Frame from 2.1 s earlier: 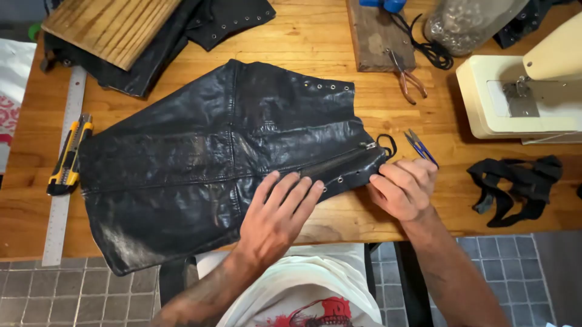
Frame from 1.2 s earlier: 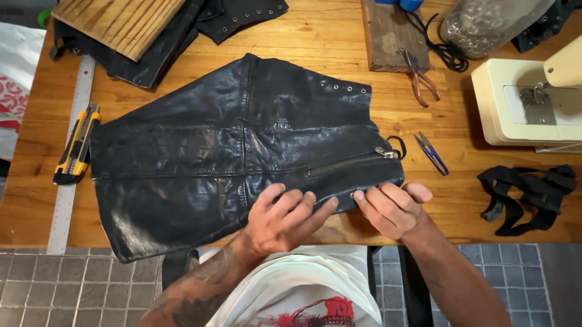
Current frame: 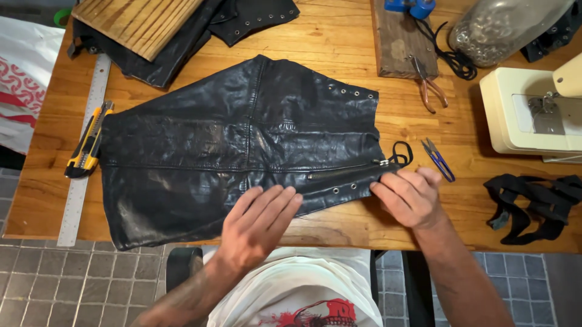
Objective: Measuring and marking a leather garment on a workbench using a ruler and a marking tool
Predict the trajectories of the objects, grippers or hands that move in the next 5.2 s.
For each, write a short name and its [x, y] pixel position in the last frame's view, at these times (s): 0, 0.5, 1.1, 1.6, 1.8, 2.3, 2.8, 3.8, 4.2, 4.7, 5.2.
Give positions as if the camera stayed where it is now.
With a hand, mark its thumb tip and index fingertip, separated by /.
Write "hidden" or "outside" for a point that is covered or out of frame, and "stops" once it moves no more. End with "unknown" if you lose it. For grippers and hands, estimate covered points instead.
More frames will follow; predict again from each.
black leather garment with zipper: [246, 154] [257, 147] [257, 137] [256, 137] [255, 136] [253, 136] [252, 137] [263, 176] [268, 179] [268, 175] [270, 174]
black lacing cord: [402, 153] [409, 147] [437, 143] [497, 121] [427, 130] [424, 99] [387, 64] outside stops
left hand: [286, 210]/[300, 200] [304, 256]/[307, 203] [291, 223]/[298, 185] [296, 233]/[302, 190] [296, 226]/[302, 189] [299, 225]/[300, 190] [291, 225]/[294, 190] [239, 97]/[233, 65] [268, 99]/[270, 92] [180, 97]/[188, 83] [173, 79]/[183, 58]
right hand: [378, 185]/[372, 184] [399, 181]/[382, 176] [484, 141]/[481, 146] outside [495, 89]/[480, 86] [446, 102]/[431, 96] unknown

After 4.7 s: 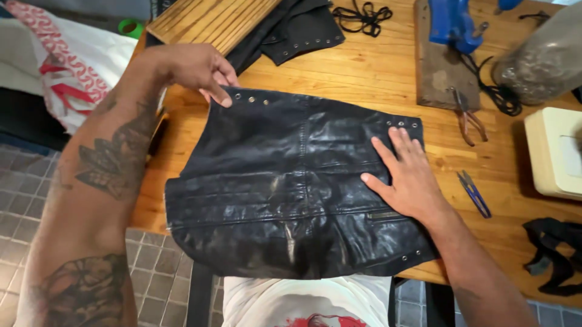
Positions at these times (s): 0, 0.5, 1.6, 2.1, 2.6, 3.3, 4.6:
black leather garment with zipper: [300, 186] [302, 185] [305, 182] [308, 174] [307, 147] [304, 145] [302, 137]
left hand: [230, 105]/[238, 94] [226, 89]/[237, 71] [254, 76]/[248, 74] [322, 176]/[315, 149] [321, 168]/[317, 124] [264, 218]/[267, 178] [248, 251]/[245, 220]
right hand: [365, 178]/[374, 139] [365, 177]/[375, 139] [368, 175]/[380, 138] [351, 208]/[357, 168] [338, 180]/[347, 145] [349, 209]/[364, 158] [312, 232]/[316, 209]

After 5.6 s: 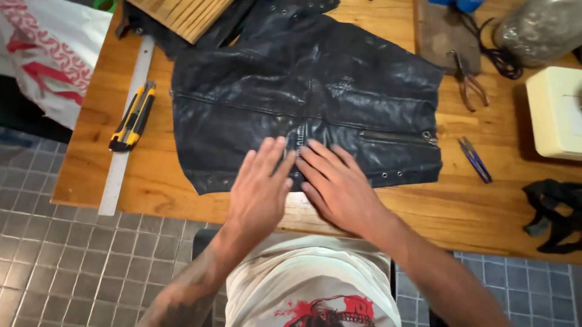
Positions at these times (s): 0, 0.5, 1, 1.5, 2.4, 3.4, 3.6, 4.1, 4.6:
black leather garment with zipper: [307, 104] [312, 103] [316, 98] stops
metal ruler: [127, 127] [127, 127] [127, 127] [129, 127] [318, 186] [347, 182] stops
left hand: [288, 176]/[288, 148] [250, 162]/[246, 129] [167, 137]/[163, 114] [114, 196]/[95, 199] [202, 206]/[219, 207] [266, 207]/[252, 179] [268, 205]/[253, 179] [267, 202]/[254, 179] [265, 201]/[255, 178]
right hand: [301, 187]/[298, 161] [331, 178]/[340, 136] [367, 163]/[381, 126] [370, 159]/[379, 133] [329, 207]/[318, 199] [338, 190]/[322, 176] stops

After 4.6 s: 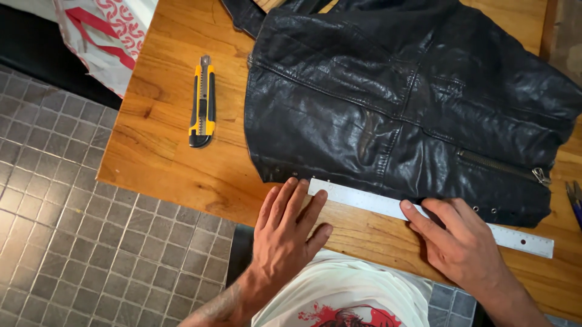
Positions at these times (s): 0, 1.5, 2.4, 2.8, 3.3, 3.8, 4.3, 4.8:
metal ruler: [430, 217] [429, 217] [429, 216] [413, 210] [409, 212] stops
left hand: [329, 221]/[322, 194] [328, 221]/[323, 194] [326, 222]/[320, 194] [302, 218]/[288, 187] [302, 214]/[294, 190] [298, 211]/[294, 190] stops
right hand: [416, 221]/[403, 202] [418, 221]/[405, 202] [419, 221]/[406, 201] [407, 217]/[388, 199] [405, 216]/[385, 199] stops

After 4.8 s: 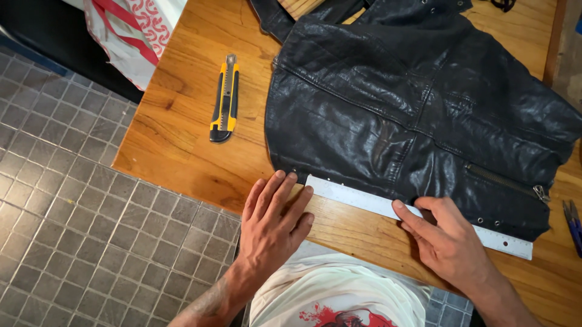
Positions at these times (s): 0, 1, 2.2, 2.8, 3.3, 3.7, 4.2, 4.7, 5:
black leather garment with zipper: [420, 114] [420, 114] [420, 114] [420, 114] [420, 114] [420, 114] [420, 114] [422, 121] [444, 120]
metal ruler: [419, 216] [421, 217] [485, 247] [464, 243] [479, 257] [347, 277] [390, 271] [449, 260] [430, 272]
left hand: [310, 209]/[310, 190] [311, 209]/[311, 190] [364, 229]/[374, 202] [359, 228]/[361, 218] [347, 250]/[345, 242] [335, 280]/[356, 274] [338, 259]/[358, 283] [347, 233]/[358, 203] [404, 289]/[402, 223]
right hand: [411, 223]/[397, 204] [410, 224]/[398, 204] [478, 250]/[453, 238] [468, 247]/[445, 232] [470, 260]/[450, 246] [376, 305]/[370, 281] [427, 292]/[428, 274] [484, 313]/[500, 292] outside/[471, 311]

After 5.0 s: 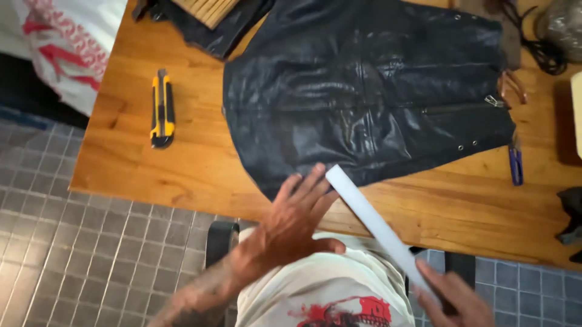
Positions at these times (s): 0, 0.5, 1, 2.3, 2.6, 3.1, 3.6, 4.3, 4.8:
metal ruler: [382, 233] [375, 266] [367, 261] [364, 260] [363, 260] [364, 260] [363, 260] [395, 241] [379, 239]
left hand: [343, 247]/[336, 188] [333, 241]/[334, 199] [334, 239]/[336, 195] [333, 230]/[334, 193] [333, 230]/[333, 193] [334, 228]/[334, 192] [334, 228]/[335, 193] [320, 215]/[321, 178] [307, 209]/[307, 180]
right hand: [419, 289]/[421, 260] outside/[408, 296] outside/[394, 302] outside/[391, 300] outside/[391, 300] outside/[391, 299] outside/[391, 300] [415, 301]/[423, 273] [416, 293]/[420, 262]

